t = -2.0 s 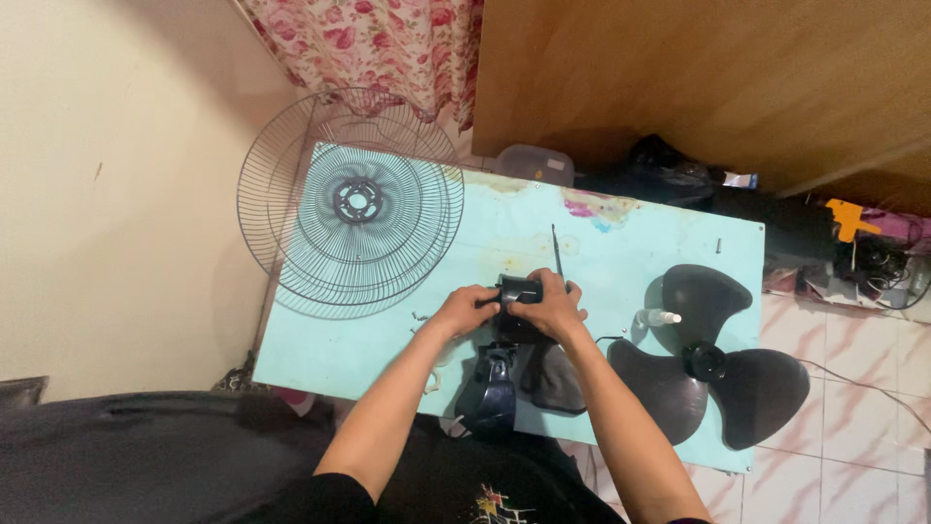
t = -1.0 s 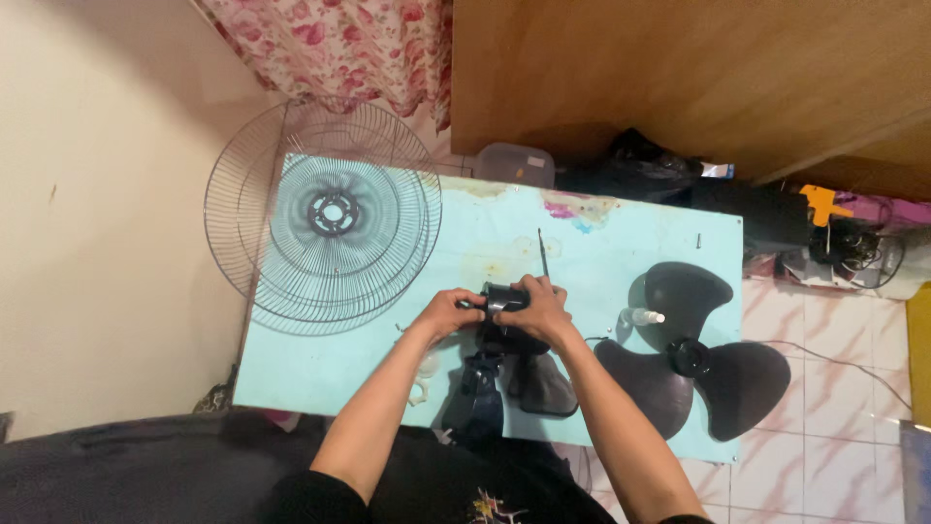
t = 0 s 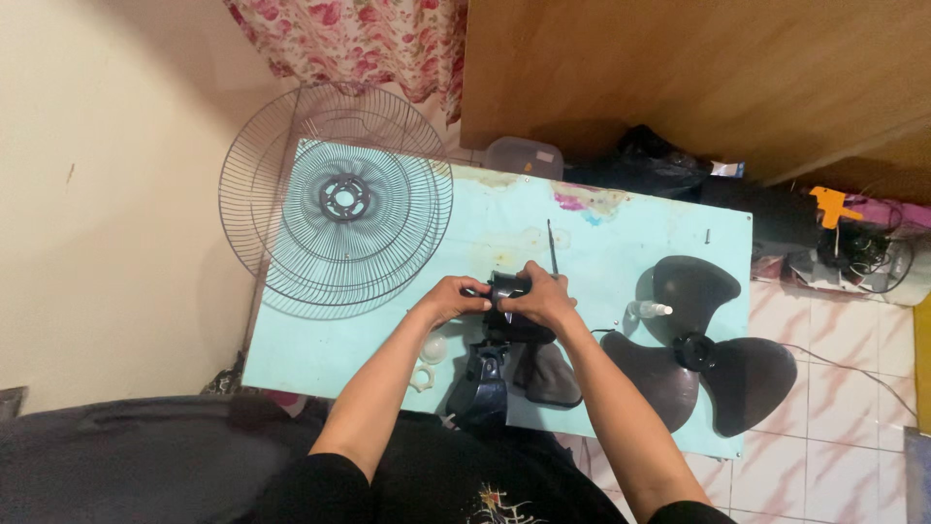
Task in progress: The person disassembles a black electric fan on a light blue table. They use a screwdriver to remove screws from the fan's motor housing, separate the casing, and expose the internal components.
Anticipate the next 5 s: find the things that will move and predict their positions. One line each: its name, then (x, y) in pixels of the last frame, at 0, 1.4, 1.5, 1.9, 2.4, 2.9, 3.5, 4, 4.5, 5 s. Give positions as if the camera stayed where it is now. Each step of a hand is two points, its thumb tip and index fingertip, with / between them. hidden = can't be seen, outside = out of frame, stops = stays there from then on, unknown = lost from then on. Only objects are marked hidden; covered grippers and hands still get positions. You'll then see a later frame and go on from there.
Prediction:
black fan motor housing with stand: (511, 293) (521, 305) (521, 304) (522, 302) (523, 303) (532, 309) stops
left hand: (487, 307)/(490, 293) (490, 332)/(507, 284) stops
right hand: (502, 309)/(522, 281) (503, 338)/(545, 275) (504, 338)/(547, 276) (505, 339)/(547, 277) (504, 338)/(549, 277) (531, 334)/(584, 305) (570, 346)/(584, 347) (539, 348)/(539, 339) (525, 338)/(524, 338) (529, 335)/(525, 343)

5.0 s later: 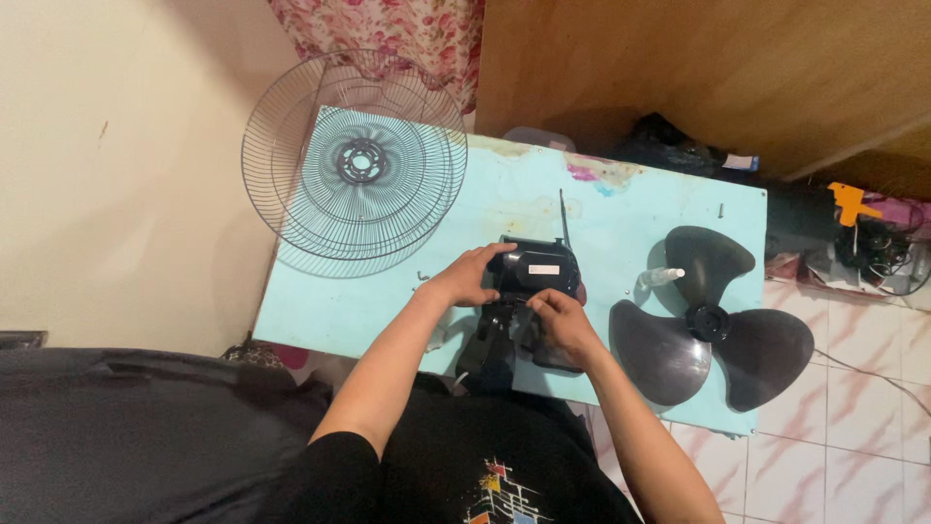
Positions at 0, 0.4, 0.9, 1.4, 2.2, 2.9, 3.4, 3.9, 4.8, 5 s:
right hand: (535, 301)/(530, 308) (532, 299)/(531, 305) (536, 302)/(531, 300) (531, 299)/(531, 299) (531, 305)/(526, 299) (524, 308)/(523, 297) (523, 309)/(525, 303) (520, 304)/(518, 299) (527, 305)/(530, 303) (524, 291)/(556, 252)

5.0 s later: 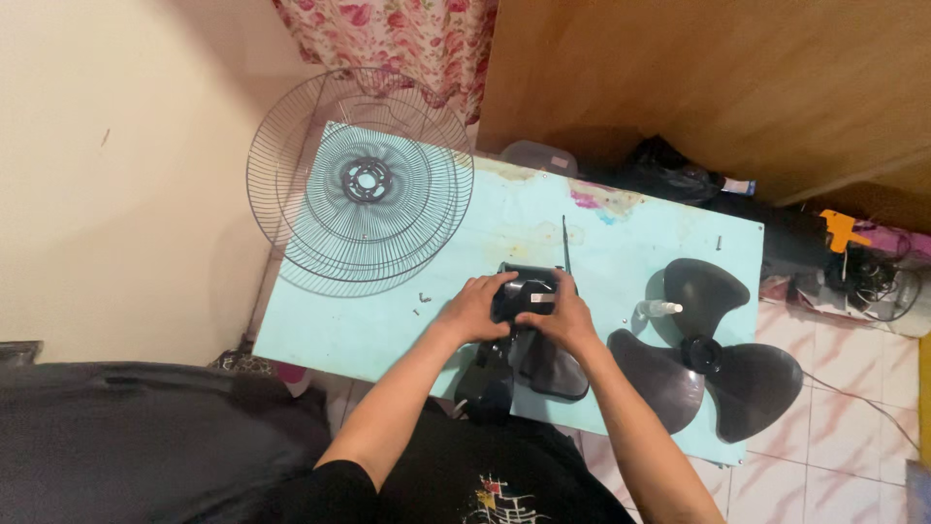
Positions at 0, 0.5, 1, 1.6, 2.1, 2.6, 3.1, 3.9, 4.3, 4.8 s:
black fan motor housing with stand: (532, 295) (525, 293) (525, 295) (536, 300) (579, 286) (568, 297) (574, 295) stops
black round motor front cover: hidden hidden hidden hidden (517, 284) (506, 296) (514, 297) (528, 297) (523, 301) (521, 302)
thin metal pry tool: hidden hidden hidden hidden hidden hidden hidden (620, 295) (568, 289) (582, 305)
left hand: (507, 330)/(514, 274) (511, 309)/(506, 273) (501, 288)/(489, 264) (515, 285)/(491, 283) (532, 326)/(526, 242) (513, 334)/(528, 260) (527, 344)/(534, 263) (533, 337)/(546, 252) (528, 339)/(541, 264) (528, 341)/(542, 267)
right hand: (526, 317)/(558, 278) (519, 323)/(542, 271) (526, 307)/(556, 272) (564, 279)/(569, 289) (600, 320)/(634, 260) (586, 325)/(615, 271) (596, 321)/(622, 264) (632, 309)/(637, 301) (592, 303)/(591, 294) (617, 318)/(603, 302)

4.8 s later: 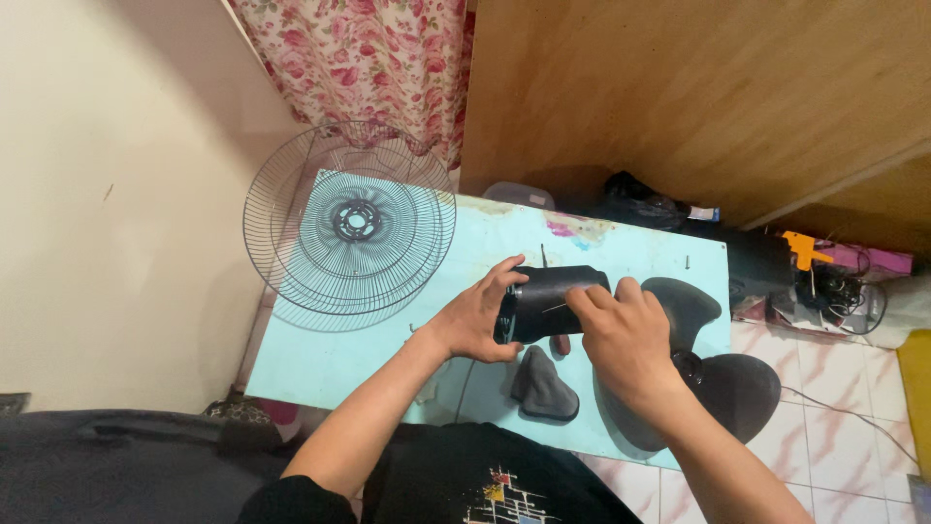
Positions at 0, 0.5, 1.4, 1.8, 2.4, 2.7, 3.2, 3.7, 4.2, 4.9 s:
black fan motor housing with stand: (554, 298) (553, 293) (546, 296) (544, 295) (562, 290) (567, 288) (567, 280) (563, 298) stops
thin metal pry tool: (559, 307) (540, 310) hidden hidden hidden hidden hidden hidden hidden hidden
left hand: (514, 349)/(522, 277) (515, 349)/(523, 278) (511, 350)/(523, 280) (513, 350)/(522, 281) (520, 352)/(528, 288) (528, 353)/(533, 290) (531, 347)/(533, 287) (523, 346)/(522, 285) (509, 323)/(514, 280) (514, 301)/(510, 282)
right hand: (591, 317)/(576, 303) (568, 336)/(565, 315) (557, 340)/(561, 314) (554, 337)/(557, 313) (562, 326)/(572, 321) (559, 327)/(571, 332) (565, 332)/(582, 312) (598, 283)/(605, 264) (578, 312)/(594, 259) (575, 312)/(592, 263)

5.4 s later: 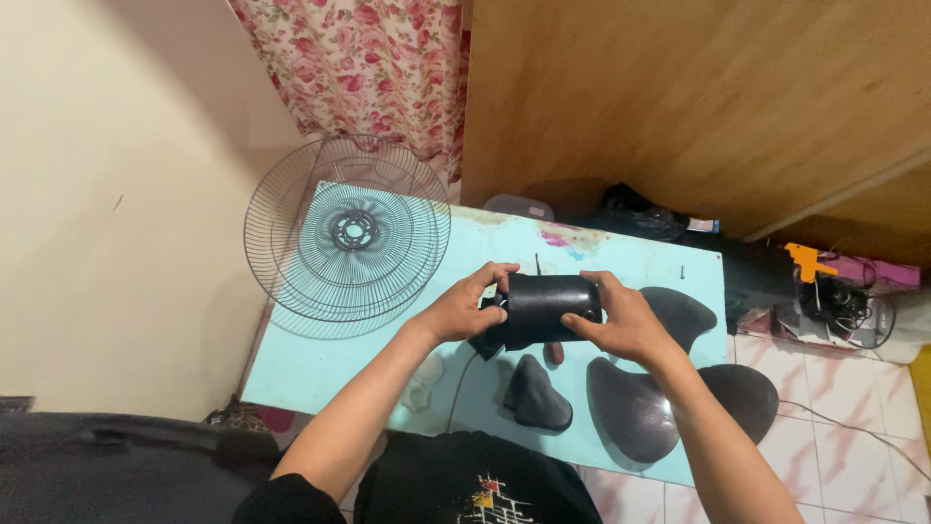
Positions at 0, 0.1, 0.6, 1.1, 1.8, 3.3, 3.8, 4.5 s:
black fan motor housing with stand: (553, 307) (553, 307) (548, 308) (553, 328) (576, 306) (548, 285) (535, 283) (552, 300)
black round motor front cover: (496, 303) (495, 305) (490, 306) (480, 316) (457, 313) (449, 319) stops
long red-handled screwdriver: (553, 352) (553, 352) (553, 352) (553, 352) (553, 352) (560, 339) (654, 299) (728, 289)
left hand: (502, 316)/(500, 289) (507, 324)/(500, 291) (506, 339)/(503, 277) (493, 362)/(494, 289) (476, 341)/(448, 278) (515, 317)/(505, 276) (508, 322)/(492, 272) (524, 325)/(508, 267)
right hand: (572, 322)/(587, 277) (589, 312)/(588, 277) (574, 305)/(569, 308) (579, 337)/(576, 287) (614, 315)/(606, 284) (561, 331)/(569, 326) (674, 296)/(683, 289) (755, 285)/(770, 265)

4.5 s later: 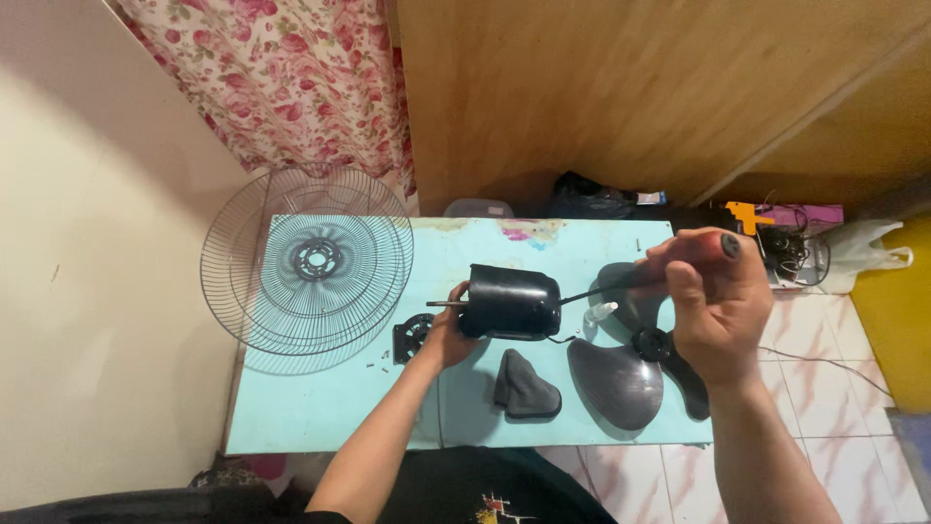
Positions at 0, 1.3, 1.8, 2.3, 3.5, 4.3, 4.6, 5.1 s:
black fan motor housing with stand: (512, 303) (512, 295) (489, 289) (488, 275) (511, 287) (509, 285) stops
long red-handled screwdriver: (647, 272) (589, 262) (563, 241) (540, 240) (556, 236) (535, 240) (544, 235) (548, 235)
left hand: (489, 331)/(465, 277) (489, 329)/(469, 278) (469, 336)/(442, 293) (531, 297)/(529, 262) (538, 298)/(537, 270) (533, 290)/(530, 261) (532, 289)/(533, 261) (526, 281)/(525, 262)
right hand: (677, 263)/(687, 242) (573, 276)/(610, 223) (526, 277)/(522, 265) (530, 276)/(531, 270) (539, 279)/(531, 267) (531, 278)/(534, 270) (534, 276)/(531, 266) (534, 272)/(553, 232)

